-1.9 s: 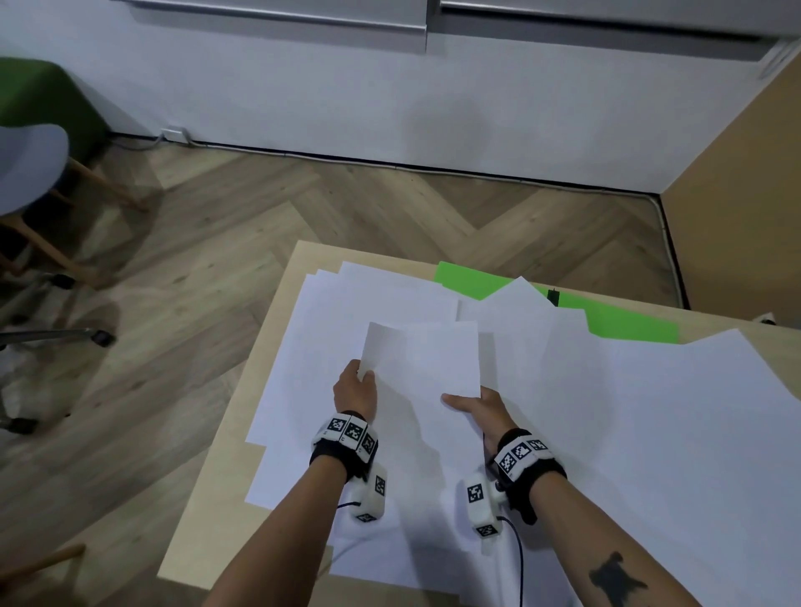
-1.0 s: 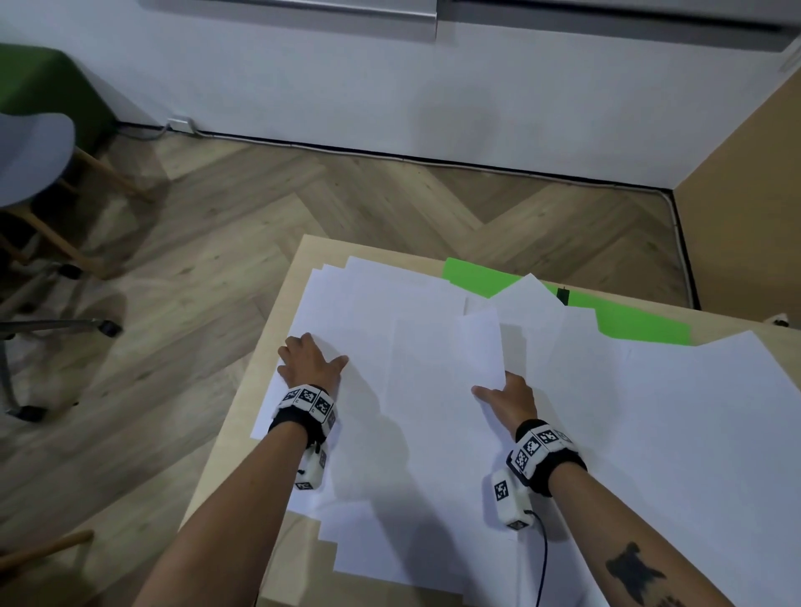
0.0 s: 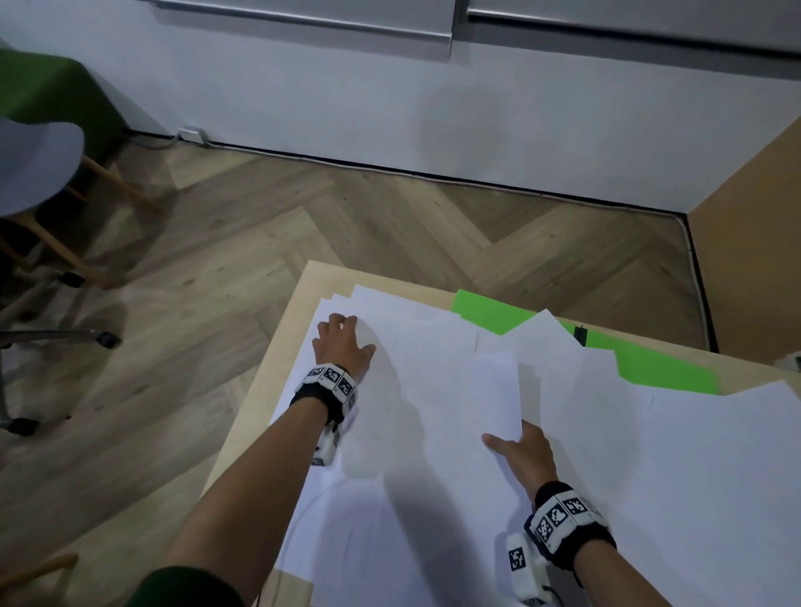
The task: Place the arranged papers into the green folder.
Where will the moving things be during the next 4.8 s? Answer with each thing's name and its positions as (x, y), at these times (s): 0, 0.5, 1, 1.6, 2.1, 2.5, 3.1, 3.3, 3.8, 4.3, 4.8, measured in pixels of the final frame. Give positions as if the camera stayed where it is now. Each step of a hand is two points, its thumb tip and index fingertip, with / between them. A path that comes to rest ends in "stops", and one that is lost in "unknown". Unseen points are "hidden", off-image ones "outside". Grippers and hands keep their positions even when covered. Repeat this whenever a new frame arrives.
stack of white papers: (458, 438) (466, 438) (464, 434) (461, 437) (460, 436) (460, 438) (468, 449) (465, 456) (466, 460) (476, 451) (494, 404)
loose white paper sheets: (350, 375) (350, 375) (366, 366) (360, 399) (366, 389) (356, 407) (524, 361) (714, 382) (463, 478) hidden hidden
left hand: (371, 344)/(354, 322) (376, 313)/(362, 279) (368, 311)/(363, 305) (335, 335)/(326, 313) (329, 332)/(325, 352) (311, 339)/(302, 363) (387, 235)/(390, 264) (378, 200)/(398, 196) (387, 360)/(382, 368) (436, 386)/(433, 381) (451, 379)/(434, 350)
right hand: (486, 439)/(493, 426) (483, 439)/(491, 424) (482, 434)/(489, 420) (482, 437)/(489, 419) (482, 436)/(489, 417) (484, 430)/(495, 411) (503, 450)/(520, 435) (503, 455)/(509, 437) (517, 439)/(504, 449) (497, 447)/(500, 435) (537, 409)/(534, 387)

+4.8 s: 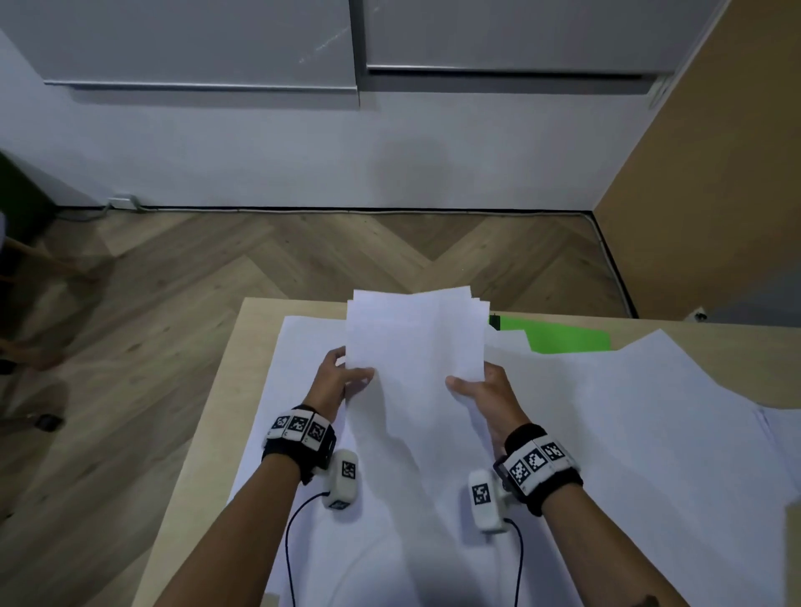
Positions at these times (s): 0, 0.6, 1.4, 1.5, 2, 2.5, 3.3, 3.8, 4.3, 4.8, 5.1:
stack of white papers: (416, 388) (456, 356) (445, 385) (447, 384) (445, 399) (407, 437) (398, 441) (410, 423) (413, 422) (410, 426) (413, 443)
white paper sheet: hidden hidden hidden hidden hidden (315, 407) (315, 407) (325, 402) (332, 383) (342, 374) (348, 348)
left hand: (375, 373)/(361, 354) (412, 354)/(410, 324) (415, 399)/(406, 370) (414, 395)/(406, 369) (411, 404)/(400, 413) (326, 411)/(282, 384) (325, 409)/(309, 363) (326, 406)/(319, 377) (320, 412)/(289, 370) (331, 409)/(326, 394) (311, 352)/(311, 354)
right hand: (450, 384)/(445, 366) (508, 353)/(512, 335) (472, 405)/(482, 392) (479, 399)/(488, 387) (476, 405)/(481, 396) (439, 440)/(439, 425) (421, 447)/(427, 437) (426, 434)/(444, 439) (433, 431)/(451, 437) (429, 433)/(462, 427) (440, 452)/(453, 429)

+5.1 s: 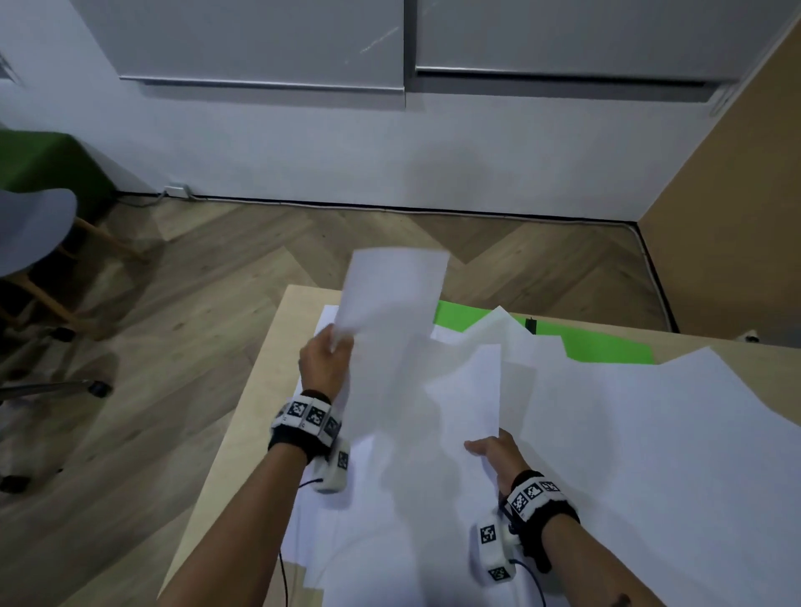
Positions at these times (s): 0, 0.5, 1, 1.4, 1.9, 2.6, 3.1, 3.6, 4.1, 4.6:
stack of white papers: (441, 438) (435, 493) (444, 461) (474, 460) (527, 473) (511, 462) (505, 445) (509, 438) (510, 431) (528, 369)
white paper sheet: (386, 338) (407, 348) (443, 455) hidden hidden hidden hidden hidden hidden hidden
left hand: (351, 338)/(351, 340) (362, 335)/(365, 330) (394, 431)/(392, 422) (426, 426)/(418, 423) (447, 415)/(442, 399) (444, 367)/(415, 347) (423, 380)/(421, 377) (506, 405)/(500, 407) (476, 409)/(471, 389) (488, 373)/(482, 357)
right hand: (467, 449)/(481, 428) (463, 435)/(492, 434) (479, 416)/(485, 434) (499, 463)/(517, 447) (560, 487)/(578, 474) (540, 476)/(548, 456) (525, 460)/(534, 441) (510, 417)/(504, 429) (520, 451)/(522, 433) (555, 391)/(563, 381)

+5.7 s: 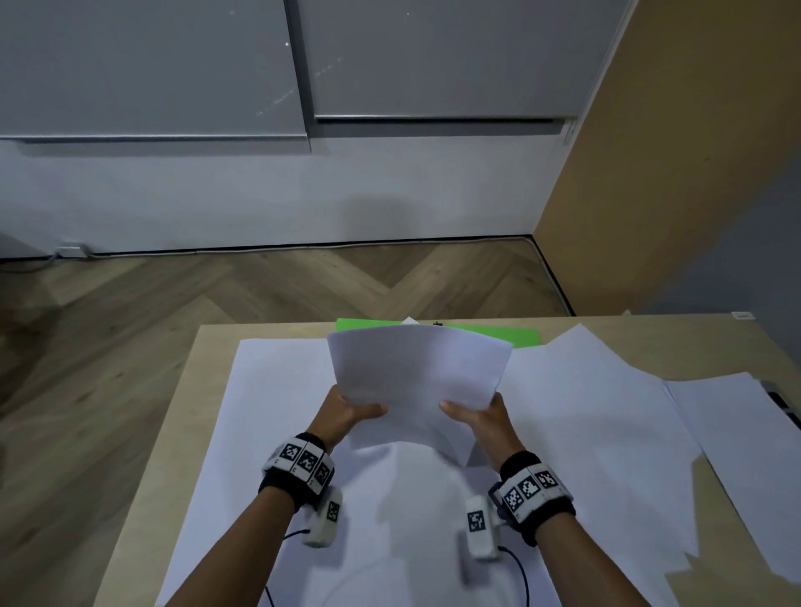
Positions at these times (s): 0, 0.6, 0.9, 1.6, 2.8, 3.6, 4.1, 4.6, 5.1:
stack of white papers: (417, 388) (429, 394) (491, 358) (706, 423) (741, 475) (770, 474) stops
left hand: (390, 410)/(383, 381) (388, 420)/(387, 399) (450, 381)/(452, 379) (676, 425)/(665, 417) (732, 468)/(710, 463) (526, 457)/(519, 441) (470, 471)/(424, 446) (460, 465)/(429, 448) (470, 460)/(460, 450)
right hand: (442, 406)/(449, 391) (456, 420)/(462, 406) (525, 401)/(537, 396) outside outside (563, 468)/(574, 437) (547, 477)/(557, 452) (533, 478)/(545, 455) (504, 483)/(519, 457)

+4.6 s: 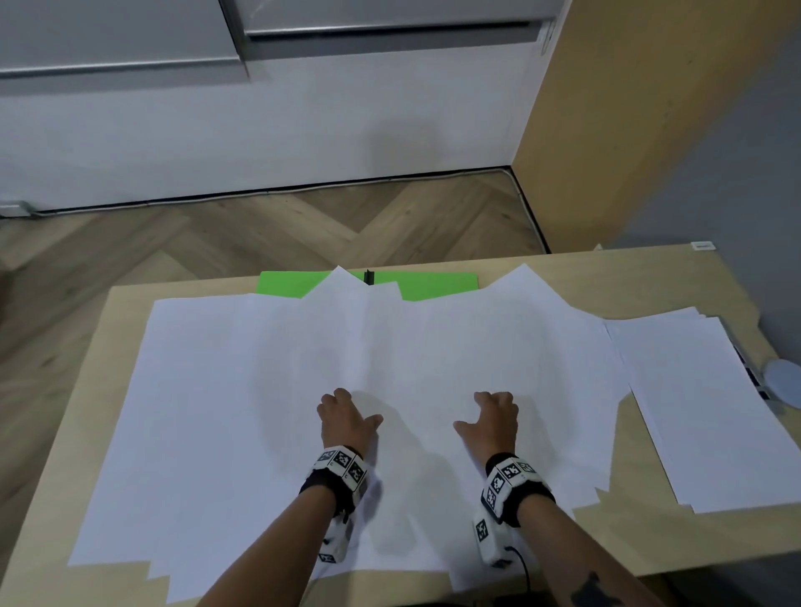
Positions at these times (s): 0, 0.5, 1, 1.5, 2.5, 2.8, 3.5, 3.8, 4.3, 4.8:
stack of white papers: (419, 451) (426, 445) (408, 426) (397, 447) (386, 441) (387, 443) (347, 310) (346, 346) (358, 379) (281, 413)
left hand: (379, 417)/(349, 402) (383, 413)/(375, 404) (330, 381)/(334, 378) (311, 385)/(295, 369) (302, 356)/(331, 370) (333, 422)/(331, 405) (263, 340)/(262, 309) (273, 370)/(268, 338) (294, 380)/(293, 375) (196, 413)/(201, 408)
right hand: (456, 425)/(472, 402) (424, 432)/(443, 406) (422, 402)/(423, 391) (418, 427)/(418, 425) (409, 414)/(422, 417) (405, 401)/(406, 394) (350, 325)/(352, 315) (350, 371)/(353, 357) (365, 362)/(365, 371) (321, 392)/(358, 377)

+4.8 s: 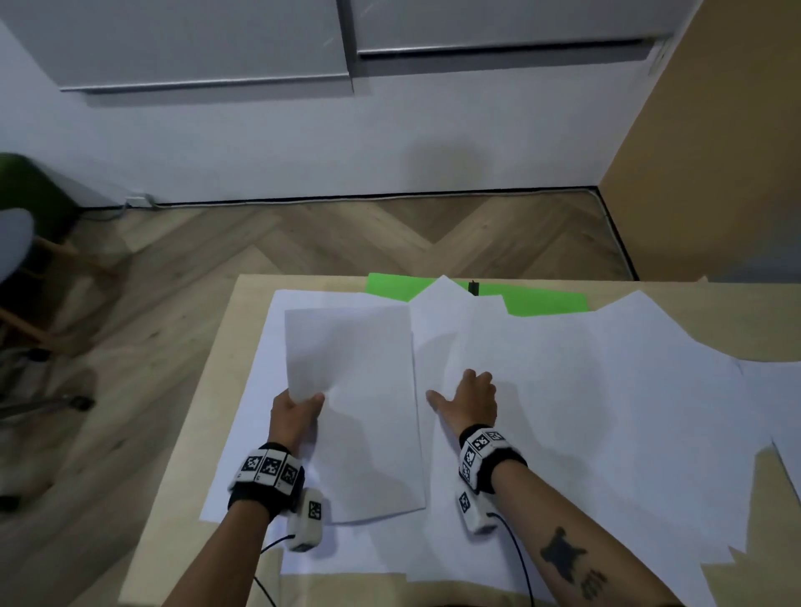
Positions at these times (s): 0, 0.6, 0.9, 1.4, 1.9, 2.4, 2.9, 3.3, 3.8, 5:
stack of white papers: (357, 411) (353, 422) (380, 425) (362, 431) (392, 431) (387, 407) (392, 411) (396, 425) (394, 423) (407, 401)
white paper sheet: (457, 394) (449, 338) (512, 281) (419, 426) (409, 430) hidden hidden hidden hidden hidden
white paper sheet: hidden hidden hidden hidden hidden (521, 442) (521, 442) (533, 457) (457, 444) hidden
left hand: (323, 398)/(323, 394) (320, 415)/(324, 407) (349, 410)/(349, 403) (362, 405)/(360, 408) (379, 418)/(372, 409) (363, 397)/(362, 389) (372, 398)/(370, 391) (374, 411)/(372, 404) (390, 400)/(391, 402) (367, 373)/(370, 378)
right hand: (427, 396)/(462, 386) (480, 342)/(483, 332) (536, 309)/(543, 288) (462, 425)/(458, 412) (431, 407)/(443, 412) (501, 404)/(551, 386) (492, 419)/(522, 401) (493, 434)/(501, 430) (413, 393)/(419, 399) (536, 372)/(555, 336)

